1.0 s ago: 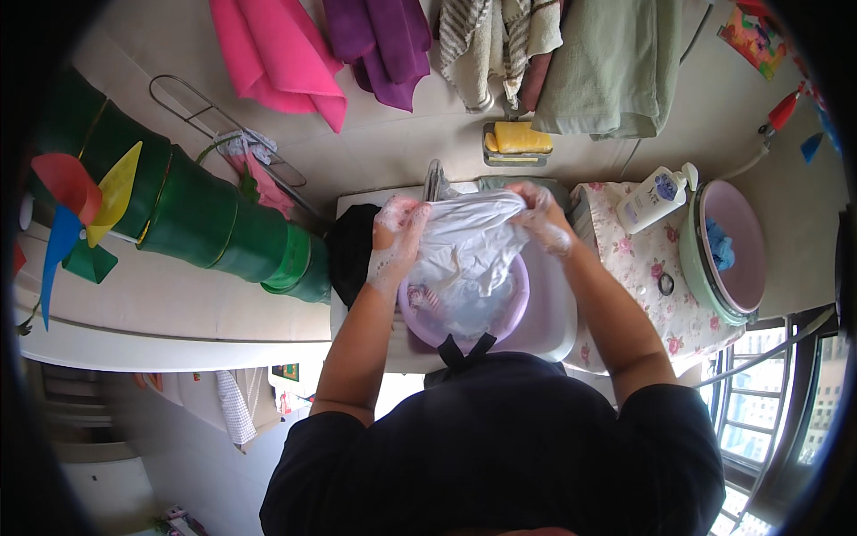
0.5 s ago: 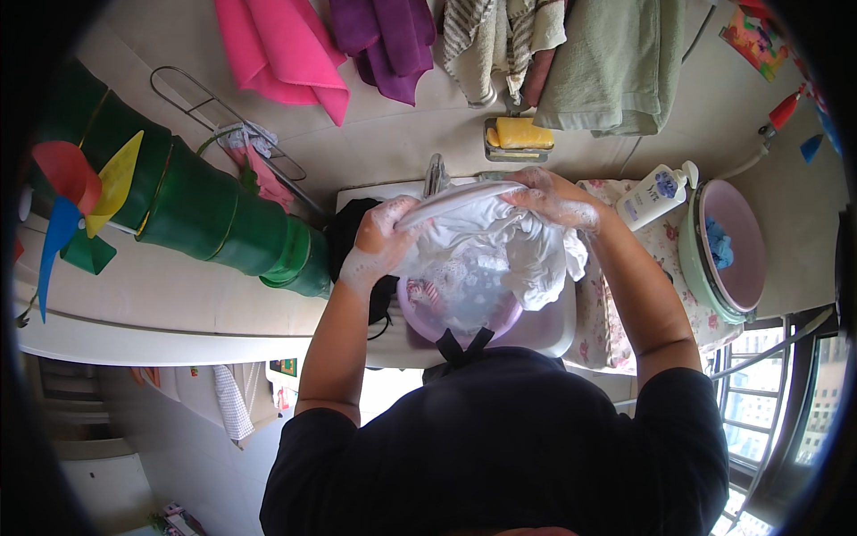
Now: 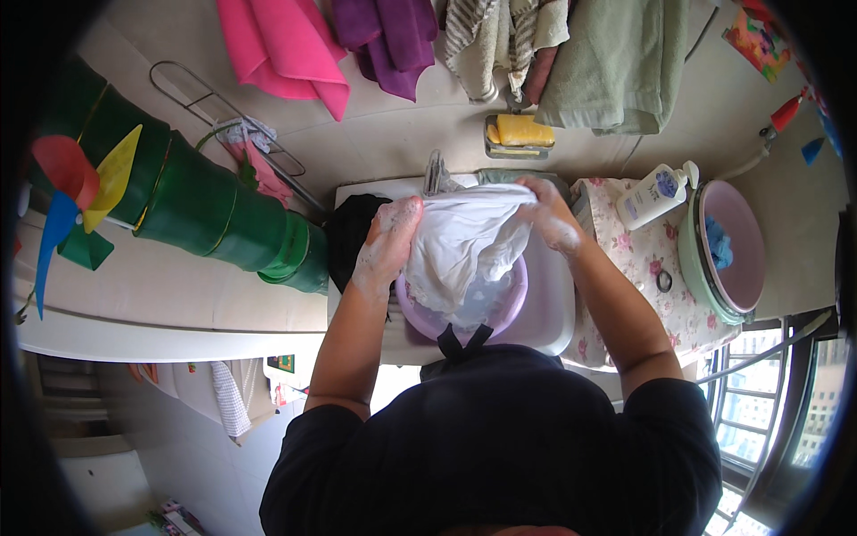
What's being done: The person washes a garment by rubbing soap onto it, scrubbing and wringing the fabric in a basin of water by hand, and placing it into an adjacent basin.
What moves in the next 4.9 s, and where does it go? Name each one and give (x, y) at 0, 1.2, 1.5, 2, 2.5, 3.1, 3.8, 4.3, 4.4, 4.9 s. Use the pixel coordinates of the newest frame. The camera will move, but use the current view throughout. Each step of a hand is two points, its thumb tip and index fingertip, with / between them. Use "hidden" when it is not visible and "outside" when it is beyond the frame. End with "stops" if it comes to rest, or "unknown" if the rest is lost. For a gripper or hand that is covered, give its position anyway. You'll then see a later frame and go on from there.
white garment: (463, 241) (472, 250) (465, 262) (469, 244) (445, 245) (446, 246) (444, 238) (458, 233) (461, 236) (468, 241)
left hand: (414, 201)/(422, 225) (445, 205)/(461, 198) (439, 206)/(453, 199) (434, 209)/(444, 205) (427, 208)/(451, 199) (428, 216)/(448, 210) (449, 238)/(445, 216) (414, 222)/(452, 202) (424, 222)/(461, 204) (444, 220)/(463, 216)
right hand: (517, 217)/(511, 197) (455, 204)/(451, 185) (437, 209)/(445, 198) (508, 182)/(492, 191) (428, 270)/(418, 241) (432, 247)/(438, 220) (451, 206)/(438, 207) (477, 235)/(482, 209) (432, 283)/(430, 260) (440, 204)/(444, 191)

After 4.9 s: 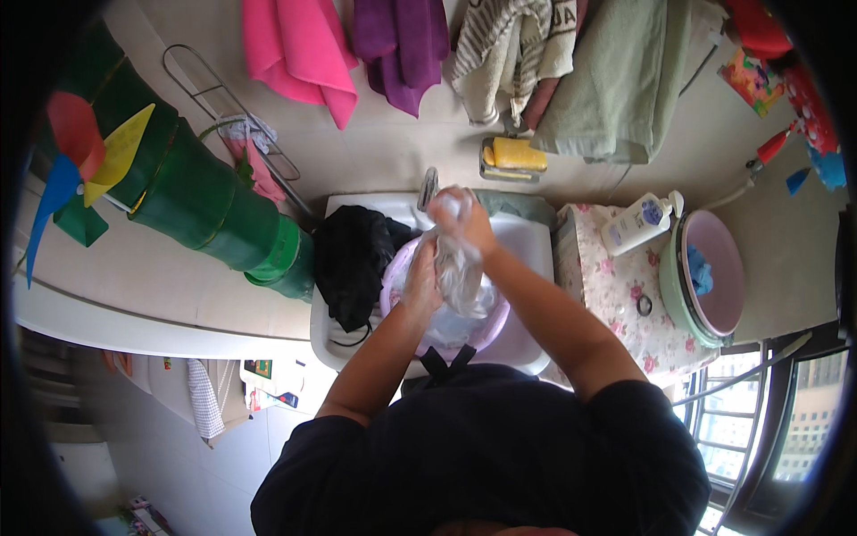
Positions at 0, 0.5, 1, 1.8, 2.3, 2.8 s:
white garment: (455, 257) (465, 254) (478, 244) (440, 261) (689, 265) (699, 251)
left hand: (433, 235)/(451, 232) (446, 247)/(439, 237) (502, 287)/(478, 226) (429, 221)/(453, 223) (430, 302)/(427, 304) (454, 325)/(449, 326)
right hand: (433, 219)/(436, 207) (491, 211)/(473, 215) (515, 207)/(476, 211) (437, 271)/(451, 226) (715, 268)/(709, 268) (525, 307)/(523, 291)

